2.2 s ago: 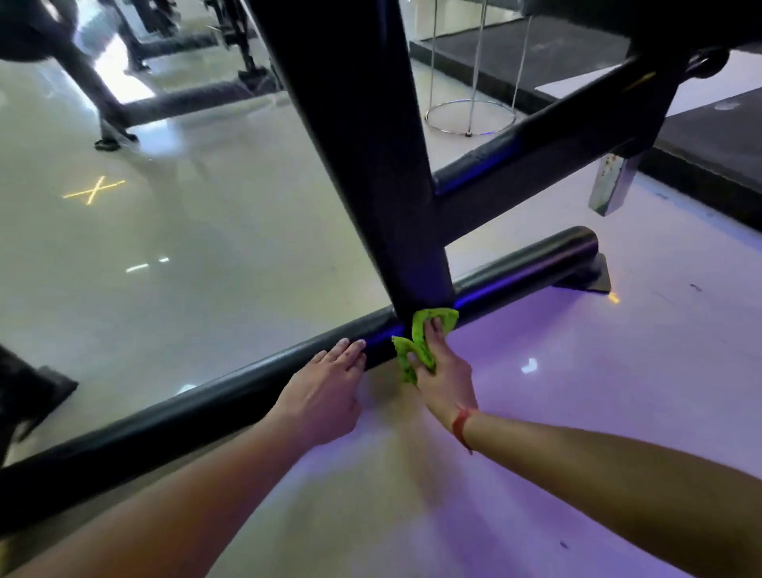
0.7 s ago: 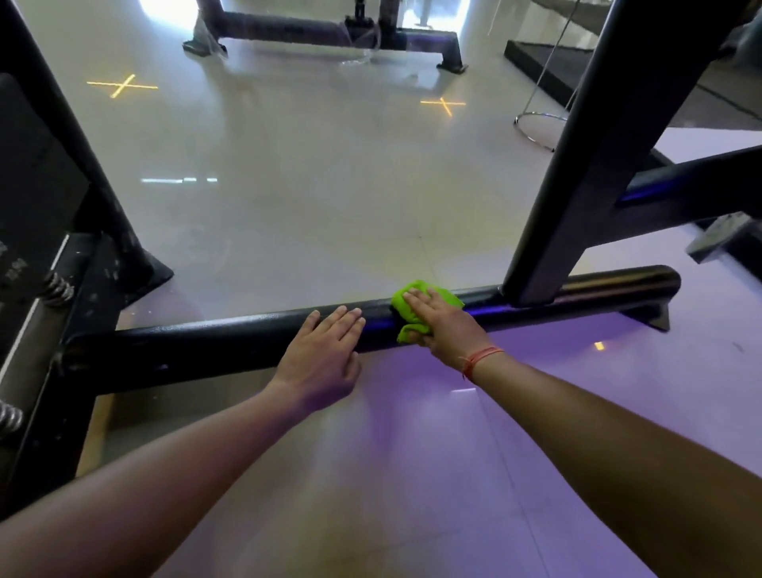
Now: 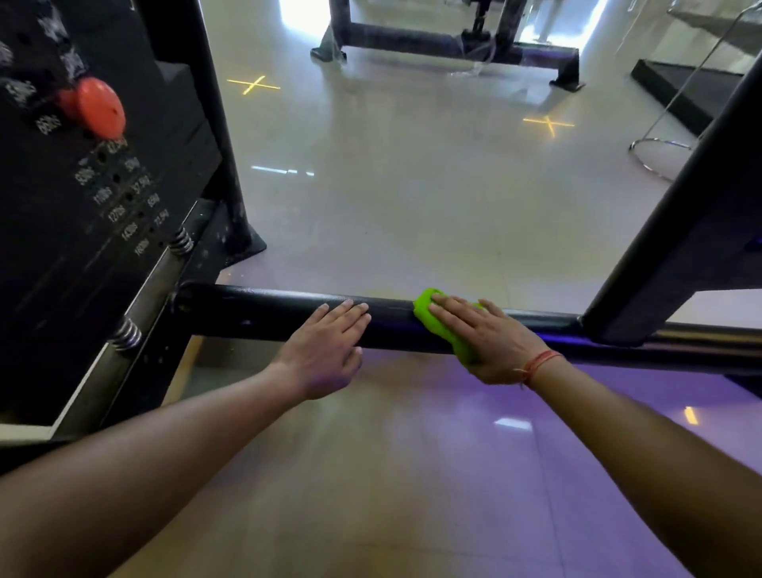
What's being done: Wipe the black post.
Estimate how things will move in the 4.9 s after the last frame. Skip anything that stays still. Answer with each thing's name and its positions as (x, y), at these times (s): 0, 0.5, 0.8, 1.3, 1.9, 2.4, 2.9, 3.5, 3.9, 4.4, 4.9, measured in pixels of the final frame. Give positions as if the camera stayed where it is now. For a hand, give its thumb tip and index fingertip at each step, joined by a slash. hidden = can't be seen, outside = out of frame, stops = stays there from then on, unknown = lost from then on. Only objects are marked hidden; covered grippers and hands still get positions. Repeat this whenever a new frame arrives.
green cleaning cloth: (441, 321) (421, 324) (393, 319) (370, 326) (356, 329) (309, 322) (246, 318) (182, 307) (193, 309) (151, 388) (155, 400)
left hand: (357, 348)/(364, 314) (349, 347)/(352, 317) (339, 340)/(342, 314) (313, 337)/(315, 302) (247, 347)/(255, 315) (238, 341)/(246, 309) (223, 365)/(226, 311) (158, 407)/(154, 351) (135, 430)/(123, 362) (89, 478)/(104, 408) (54, 509)/(69, 448)
right hand: (462, 359)/(436, 302) (417, 372)/(421, 298) (380, 357)/(388, 287) (369, 359)/(370, 296) (362, 352)/(345, 297) (304, 343)/(311, 287) (246, 343)/(241, 286) (180, 333)/(174, 272) (182, 339)/(165, 301) (131, 387)/(155, 356) (136, 403)/(162, 364)

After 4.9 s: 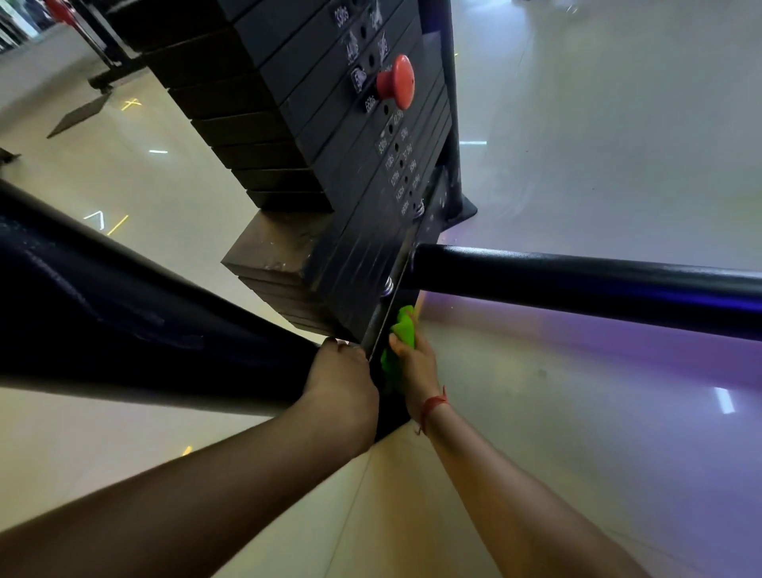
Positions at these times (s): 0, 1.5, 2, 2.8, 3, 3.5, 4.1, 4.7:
green cleaning cloth: (401, 341) (336, 338) (163, 267) hidden hidden hidden hidden hidden
left hand: (362, 404)/(362, 363) (284, 364)/(265, 372) outside unknown
right hand: (390, 340)/(404, 312) (326, 381)/(333, 350) (163, 301)/(163, 232) unknown

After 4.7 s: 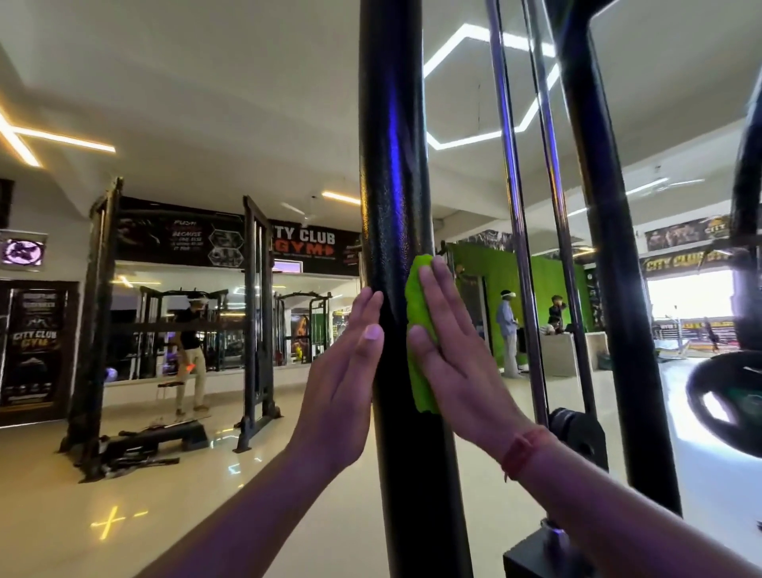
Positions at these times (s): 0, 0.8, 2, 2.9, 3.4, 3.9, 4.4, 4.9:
green cleaning cloth: (421, 330) (404, 110) outside outside outside outside outside outside
left hand: (374, 329)/(380, 292) (348, 100)/(368, 108) outside outside outside outside outside outside
right hand: (411, 326)/(424, 265) (390, 107)/(401, 55) outside outside outside outside outside outside

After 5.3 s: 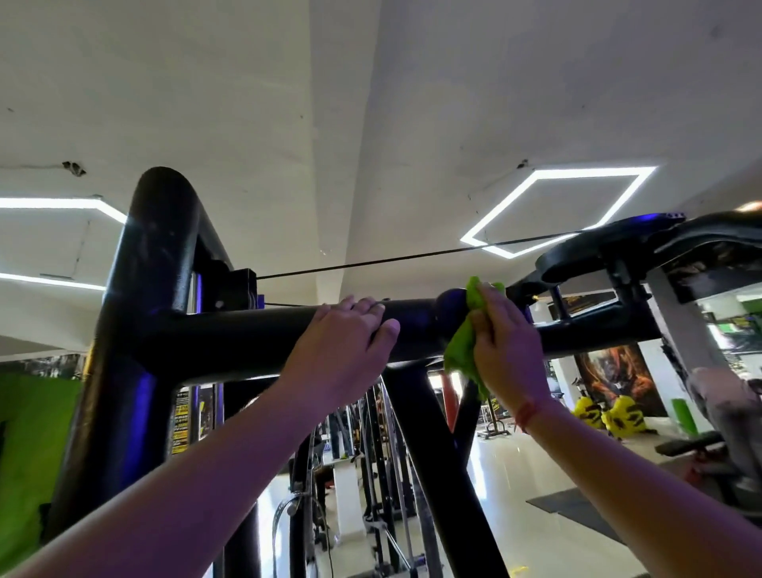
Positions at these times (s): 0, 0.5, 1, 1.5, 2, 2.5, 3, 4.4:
green cleaning cloth: (472, 334) (450, 336) (435, 319) (360, 323) (169, 289) (168, 233) (153, 216) (150, 234)
left hand: (393, 320)/(385, 303) (406, 324)/(398, 303) (359, 346)/(357, 309) (291, 341)/(287, 311) (84, 287)/(106, 290) (49, 239)/(112, 266) (63, 204)/(117, 221) (60, 252)/(122, 258)
right hand: (481, 313)/(478, 280) (449, 346)/(438, 309) (428, 357)/(429, 303) (355, 321)/(344, 283) (148, 261)/(147, 224) (129, 204)/(149, 174) (119, 187)/(139, 156) (105, 213)/(115, 192)

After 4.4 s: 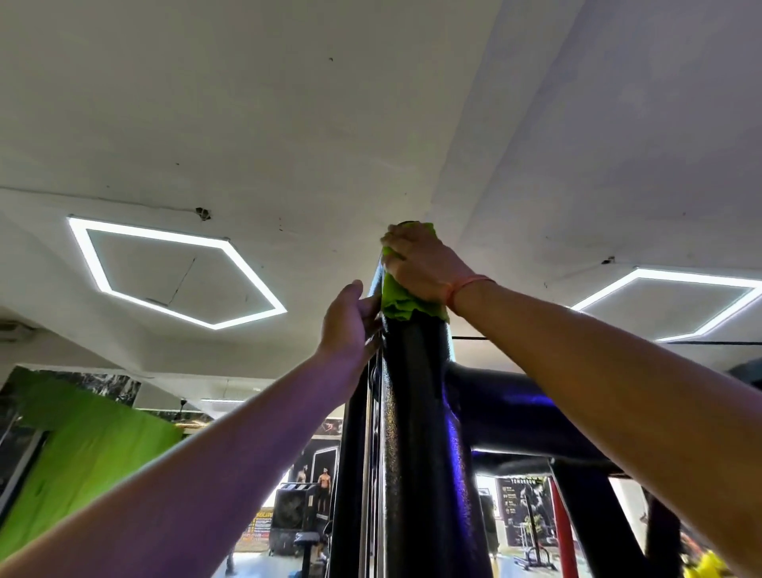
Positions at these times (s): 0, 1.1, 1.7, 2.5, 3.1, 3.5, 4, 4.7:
green cleaning cloth: (408, 281) (428, 354) (431, 493) outside outside outside outside hidden
left hand: (360, 288)/(401, 301) (351, 400)/(398, 406) (334, 510)/(393, 513) outside outside outside outside unknown
right hand: (385, 257)/(382, 239) (395, 331)/(389, 295) (399, 467)/(398, 394) outside/(457, 508) outside outside outside unknown

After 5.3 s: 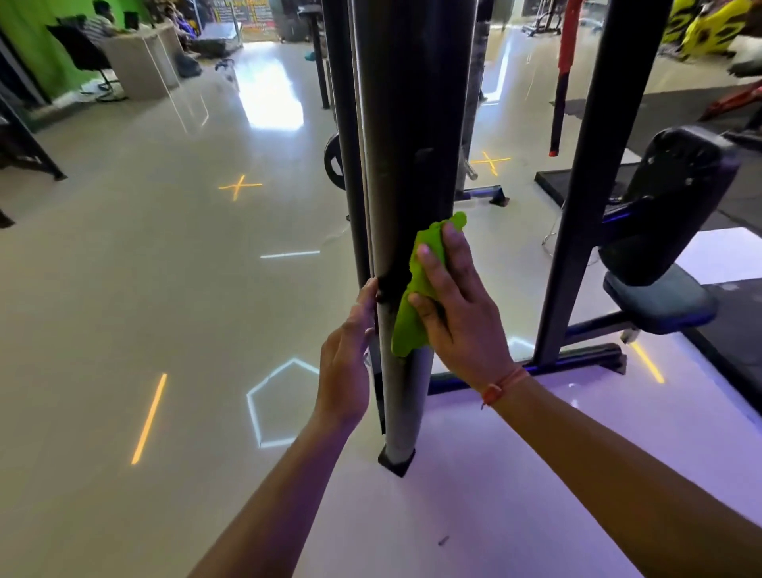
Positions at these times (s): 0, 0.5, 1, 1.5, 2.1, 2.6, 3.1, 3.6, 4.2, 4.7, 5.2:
green cleaning cloth: (424, 286) (415, 347) (414, 381) (410, 394) (403, 404) (404, 425) (402, 427) (402, 440) (399, 446) (406, 454) (399, 464)
left hand: (363, 301)/(382, 276) (370, 366)/(379, 333) (375, 409)/(384, 369) (366, 408)/(384, 385) (362, 417)/(388, 404) (368, 429)/(384, 403) (364, 422)/(386, 413) (365, 439)/(383, 423) (363, 445)/(386, 437) (368, 449)/(386, 441) (366, 451)/(383, 443)
right hand: (415, 291)/(423, 242) (406, 356)/(402, 329) (413, 375)/(406, 361) (399, 390)/(394, 371) (391, 402)/(382, 387) (403, 412)/(417, 396) (396, 426)/(385, 415) (394, 436)/(402, 432) (396, 446)/(389, 437) (407, 458)/(398, 453) (398, 467)/(399, 458)

